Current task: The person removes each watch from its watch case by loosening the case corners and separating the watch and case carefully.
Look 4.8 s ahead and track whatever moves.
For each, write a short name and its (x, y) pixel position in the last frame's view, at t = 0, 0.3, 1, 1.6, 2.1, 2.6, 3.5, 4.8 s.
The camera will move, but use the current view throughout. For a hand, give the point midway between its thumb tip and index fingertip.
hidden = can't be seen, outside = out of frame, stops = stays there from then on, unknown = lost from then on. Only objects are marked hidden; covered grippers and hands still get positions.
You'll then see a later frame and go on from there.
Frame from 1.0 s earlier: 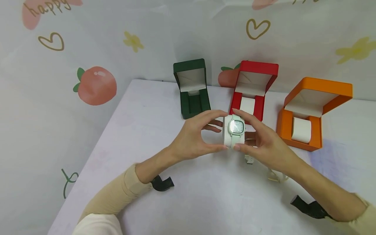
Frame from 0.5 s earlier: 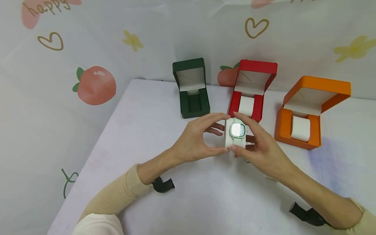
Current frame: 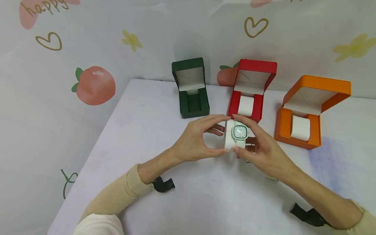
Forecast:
white watch cushion: (233, 136) (232, 135) (232, 136) (230, 137) (230, 136) (229, 139) (229, 141) (224, 144)
left hand: (228, 136) (227, 136) (228, 136) (225, 136) (225, 135) (223, 137) (224, 139) (218, 142)
right hand: (232, 135) (232, 135) (232, 136) (232, 136) (232, 136) (235, 136) (241, 133) (245, 126)

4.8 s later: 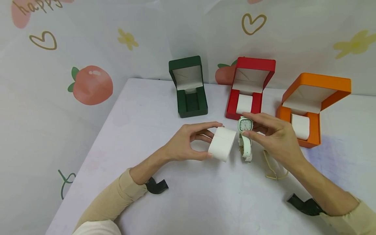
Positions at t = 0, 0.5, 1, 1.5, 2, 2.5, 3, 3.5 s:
pale green watch with square face: (245, 131) (243, 131) (236, 136) (231, 138) (229, 136) (228, 136) (227, 135) (225, 137)
white watch cushion: (222, 144) (216, 137) (209, 126) (205, 117) (201, 112) (198, 106) (193, 103) (191, 99)
left hand: (216, 141) (210, 135) (203, 125) (199, 117) (195, 111) (191, 106) (187, 103) (184, 99)
right hand: (243, 125) (243, 125) (237, 132) (231, 134) (230, 132) (228, 131) stops

